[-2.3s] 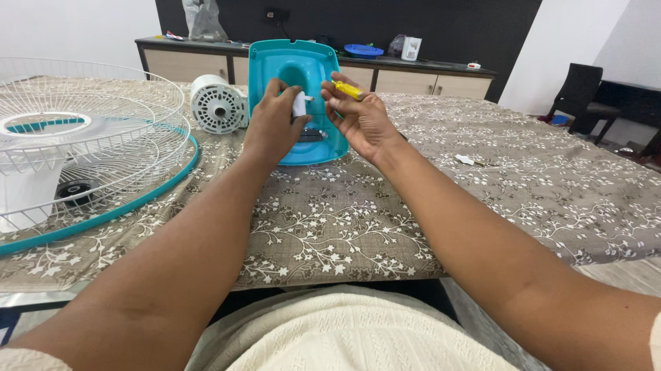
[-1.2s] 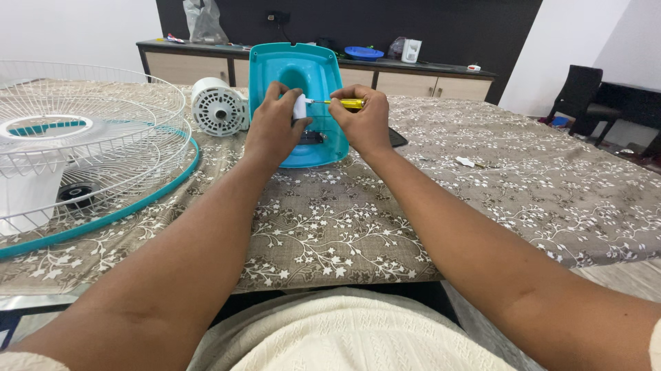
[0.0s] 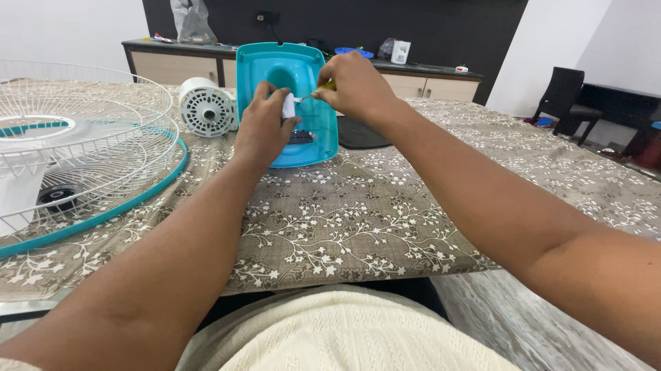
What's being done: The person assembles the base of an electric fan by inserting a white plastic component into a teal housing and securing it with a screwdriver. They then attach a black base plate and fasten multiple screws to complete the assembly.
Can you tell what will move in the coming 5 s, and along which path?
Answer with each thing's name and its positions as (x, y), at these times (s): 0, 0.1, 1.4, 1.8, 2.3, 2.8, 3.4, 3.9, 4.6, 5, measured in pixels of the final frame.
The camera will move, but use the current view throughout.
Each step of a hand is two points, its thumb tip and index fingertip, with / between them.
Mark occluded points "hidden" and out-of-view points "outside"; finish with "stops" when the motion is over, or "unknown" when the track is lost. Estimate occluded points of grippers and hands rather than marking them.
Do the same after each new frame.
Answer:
yellow screwdriver: (321, 90) (321, 88) (313, 82) (315, 77) (317, 77) (316, 86) (311, 82) (317, 78) (318, 87) (321, 78)
left hand: (297, 121)/(287, 90) (297, 121)/(287, 90) (297, 120)/(287, 90) (297, 121)/(286, 90) (297, 120)/(286, 89) (294, 120)/(283, 88) (295, 120)/(285, 90) (270, 89)/(238, 52) (268, 96)/(245, 106) (290, 115)/(243, 98)
right hand: (314, 99)/(323, 89) (311, 95)/(323, 88) (307, 85)/(324, 73) (316, 89)/(322, 74) (319, 91)/(325, 65) (315, 86)/(337, 83) (305, 80)/(327, 73) (321, 86)/(320, 72) (318, 85)/(338, 83) (316, 88)/(327, 75)

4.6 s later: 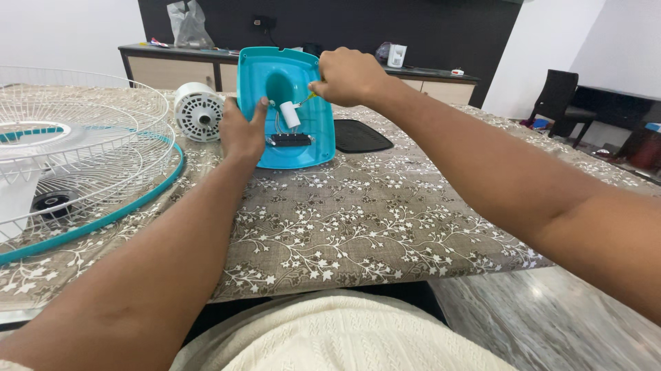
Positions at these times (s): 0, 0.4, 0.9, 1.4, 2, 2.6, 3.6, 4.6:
left hand: (265, 101)/(242, 111) (287, 120)/(240, 103) (284, 112)/(239, 103) (287, 121)/(241, 103) stops
right hand: (314, 90)/(335, 89) (313, 94)/(323, 80) (321, 95)/(323, 78) (316, 95)/(337, 105) (313, 92)/(334, 96) (314, 105)/(330, 104) (315, 112)/(322, 95) (315, 107)/(316, 96)

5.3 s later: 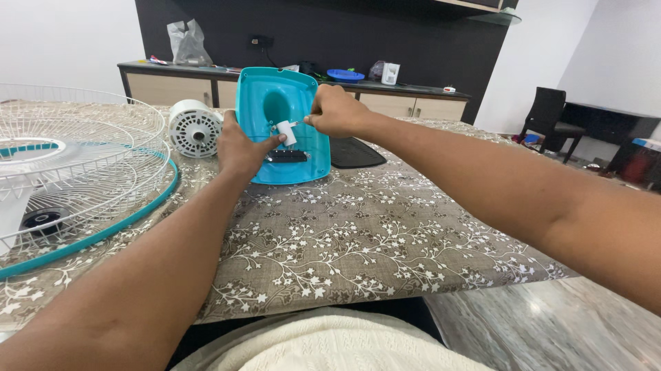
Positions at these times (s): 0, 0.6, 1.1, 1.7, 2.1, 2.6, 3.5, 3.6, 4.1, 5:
yellow screwdriver: (311, 118) (311, 121) (311, 120) (310, 117) (313, 135) (306, 137) (302, 136) (296, 138) (301, 131) (288, 138)
left hand: (284, 141)/(241, 123) (283, 143)/(238, 124) (281, 138)/(237, 119) (280, 141)/(238, 124) (277, 131)/(242, 124) (260, 113)/(242, 118) (256, 117)/(244, 125) (256, 117)/(243, 124) (257, 117)/(244, 123) (252, 114)/(245, 122)
right hand: (308, 122)/(320, 125) (309, 118)/(314, 130) (310, 124)/(323, 118) (303, 115)/(314, 124) (312, 127)/(309, 147) (289, 139)/(304, 142) (288, 143)/(298, 152) (284, 147)/(295, 156) (286, 145)/(300, 148) (276, 146)/(286, 140)

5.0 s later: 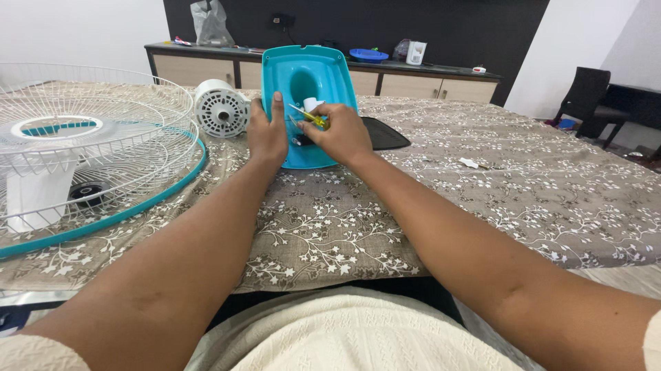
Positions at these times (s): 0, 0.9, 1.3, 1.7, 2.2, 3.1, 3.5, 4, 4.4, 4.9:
yellow screwdriver: (313, 118) (324, 111) (316, 112) (309, 114) (369, 87) (376, 142) (385, 119) (458, 36) (429, 51) (394, 68)
black vented base plate: (382, 134) (382, 134) (382, 134) (382, 134) (382, 134) (374, 129) (368, 118) (413, 94) (410, 96) (332, 76)
left hand: (277, 94)/(269, 102) (276, 93)/(270, 104) (277, 92)/(272, 105) (279, 93)/(274, 108) (281, 96)/(274, 109) (300, 93)/(273, 65) (333, 122)/(332, 107) (328, 114)/(324, 95) (344, 100)/(343, 91) (297, 72)/(304, 78)
right hand: (301, 127)/(311, 121) (308, 116)/(309, 119) (305, 115)/(311, 113) (304, 118)/(313, 123) (355, 84)/(352, 101) (368, 158)/(375, 151) (375, 124)/(384, 119) (460, 41)/(454, 34) unknown

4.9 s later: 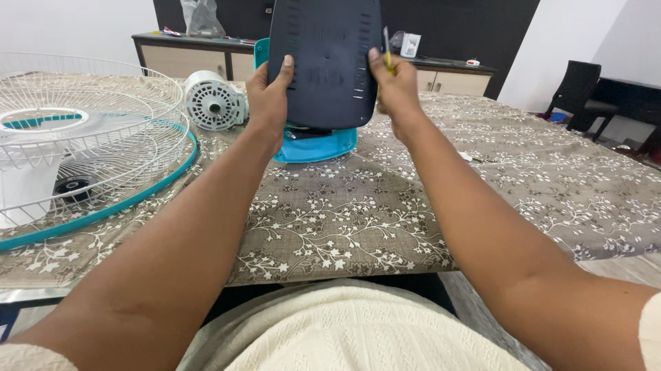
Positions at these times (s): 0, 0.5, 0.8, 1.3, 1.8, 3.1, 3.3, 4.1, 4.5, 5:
teal fan base housing: (313, 144) (313, 144) (305, 99) (310, 100) (311, 98) (314, 95) (312, 94) (307, 94) stops
yellow screwdriver: (388, 56) (369, 95) (370, 97) (373, 93) (372, 101) (363, 117) stops
black vented base plate: (324, 60) (312, 90) (309, 93) (312, 93) (314, 95) (320, 94) (316, 91) (311, 92) stops
left hand: (289, 59)/(297, 65) (268, 68)/(262, 65) (263, 69)/(253, 60) (267, 75)/(255, 59) (269, 74)/(256, 59) (281, 135)/(284, 115) (276, 132)/(277, 112) (273, 143)/(272, 113) (272, 144)/(269, 111) (278, 133)/(271, 117)
right hand: (375, 50)/(374, 67) (353, 96)/(351, 91) (350, 101)/(351, 100) (354, 98)/(354, 94) (351, 102)/(352, 98) (349, 129)/(353, 113) (349, 137)/(356, 109) (345, 141)/(348, 125) (344, 142)/(347, 130) (347, 127)/(349, 133)

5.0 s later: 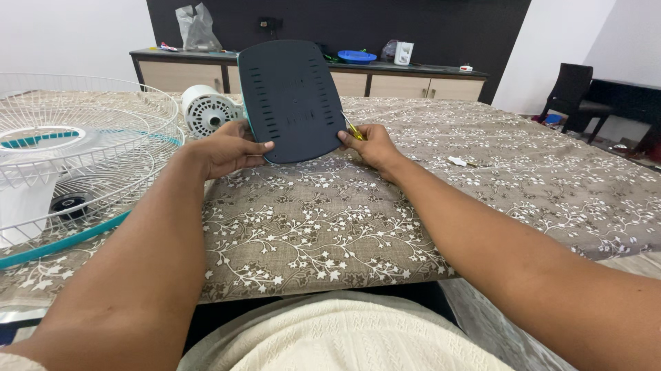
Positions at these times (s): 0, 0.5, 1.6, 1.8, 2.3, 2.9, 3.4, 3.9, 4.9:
teal fan base housing: (291, 103) (294, 95) (290, 85) (288, 84) (287, 88) (290, 92) (299, 110) stops
yellow screwdriver: (354, 130) (354, 127) (352, 124) (352, 125) (351, 123) (355, 125) (365, 121) (365, 114) (375, 146)
black vented base plate: (292, 101) (296, 92) (292, 83) (292, 81) (289, 86) (291, 90) (301, 109) stops
left hand: (270, 145)/(263, 129) (274, 126)/(275, 123) (291, 144)/(265, 101) (292, 140)/(269, 106) (275, 112)/(269, 106) (282, 126)/(270, 112) (265, 100)/(266, 124) (264, 89)/(246, 61) (264, 91)/(261, 93)
right hand: (338, 137)/(341, 142) (336, 139)/(340, 137) (331, 135)/(335, 119) (330, 133)/(335, 121) (335, 124)/(335, 130) (334, 129)/(339, 135) (344, 123)/(349, 121) (344, 118)/(349, 112) (359, 118)/(352, 130)

